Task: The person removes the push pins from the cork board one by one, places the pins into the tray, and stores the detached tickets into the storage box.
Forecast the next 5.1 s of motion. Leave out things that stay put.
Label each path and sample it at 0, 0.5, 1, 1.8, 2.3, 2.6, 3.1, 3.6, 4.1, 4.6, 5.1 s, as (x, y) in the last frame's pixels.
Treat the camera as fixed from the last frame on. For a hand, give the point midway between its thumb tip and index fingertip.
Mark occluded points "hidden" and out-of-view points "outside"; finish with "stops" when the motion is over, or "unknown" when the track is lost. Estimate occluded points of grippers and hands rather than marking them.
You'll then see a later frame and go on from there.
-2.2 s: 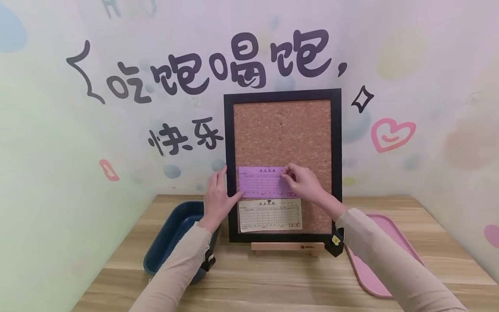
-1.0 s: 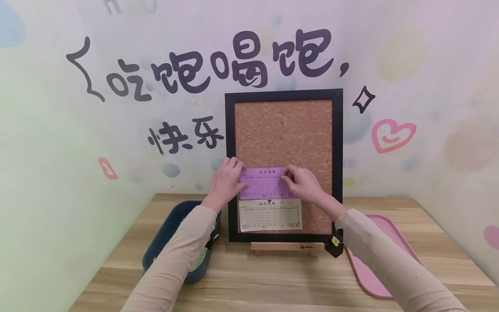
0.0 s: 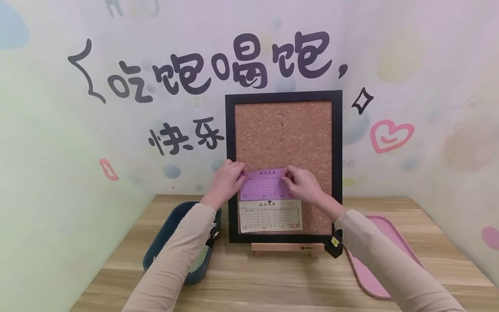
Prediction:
purple paper ticket: (269, 185) (268, 185) (265, 183) (236, 187) (207, 199) (193, 209) (182, 221) (185, 232) (190, 237) (196, 234) (198, 238)
small metal push pin: (286, 172) (287, 174) (294, 177) (315, 202) (330, 219) (336, 222) (355, 228) (371, 239) (370, 250) (371, 256) (367, 257)
left hand: (245, 175) (244, 174) (238, 175) (205, 186) (176, 206) (163, 220) (157, 232) (165, 239) (172, 244) (179, 248) (178, 252)
right hand: (281, 179) (283, 181) (290, 186) (311, 209) (326, 225) (332, 227) (351, 234) (368, 243) (368, 251) (370, 256) (366, 257)

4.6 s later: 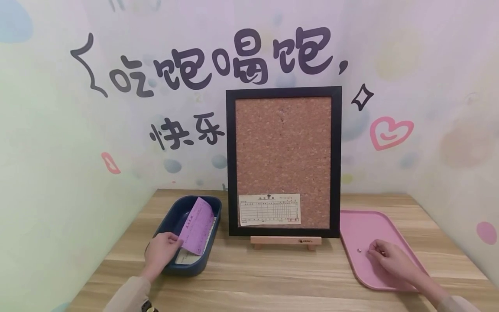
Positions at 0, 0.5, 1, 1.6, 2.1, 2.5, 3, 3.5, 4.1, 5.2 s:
left hand: (179, 241) (178, 245) (180, 248) (178, 244) (189, 230) (211, 213) (227, 200) (235, 199) (236, 203) (237, 207)
right hand: (367, 251) (363, 252) (362, 252) (361, 253) (363, 241) (347, 225) (315, 207) (292, 203) (273, 201) (269, 196)

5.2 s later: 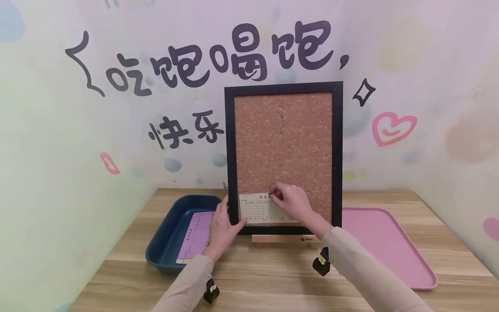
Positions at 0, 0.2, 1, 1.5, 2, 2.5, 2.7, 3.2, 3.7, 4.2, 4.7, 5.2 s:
small metal push pin: (270, 193) (270, 193) (270, 194) (270, 194) (271, 194) (270, 194) (270, 194) (271, 194) (270, 194) (271, 192) (273, 193) (282, 195)
right hand: (270, 195) (270, 195) (270, 196) (270, 196) (271, 196) (270, 195) (270, 195) (270, 196) (269, 196) (270, 196) (272, 198) (278, 202)

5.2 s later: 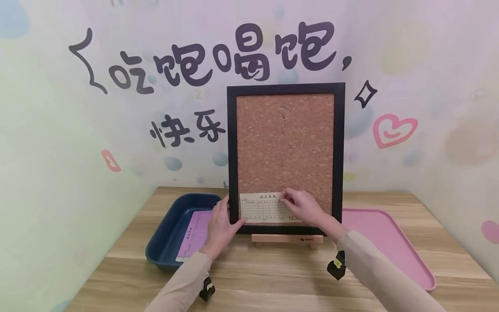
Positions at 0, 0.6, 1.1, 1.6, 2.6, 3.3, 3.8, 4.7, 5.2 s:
cream paper ticket: (271, 207) (271, 208) (270, 207) (271, 207) (270, 208) (270, 208) (267, 208) (236, 208) (209, 211)
small metal push pin: (282, 195) (284, 198) (285, 200) (285, 199) (284, 199) (284, 201) (290, 201) (327, 213) (344, 222)
left hand: (236, 206) (237, 198) (245, 197) (247, 198) (244, 200) (244, 199) (240, 199) (205, 205) (178, 212)
right hand: (279, 201) (281, 204) (282, 205) (282, 206) (282, 206) (282, 207) (287, 207) (324, 218) (341, 228)

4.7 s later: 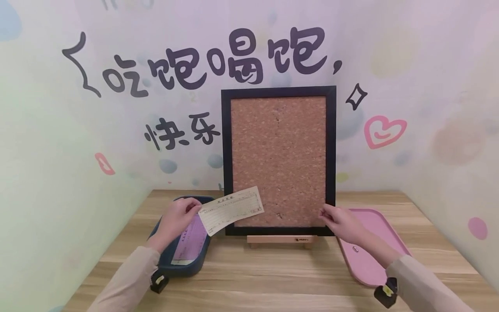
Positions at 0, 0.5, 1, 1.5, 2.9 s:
cream paper ticket: (232, 210) (204, 213) (188, 218) (181, 218) (192, 232)
small metal push pin: (320, 212) (337, 221) (353, 242) (363, 250) (360, 249)
left hand: (200, 207) (173, 214) (156, 223) (154, 232) (170, 243)
right hand: (318, 218) (335, 227) (351, 244) (361, 253) (358, 250)

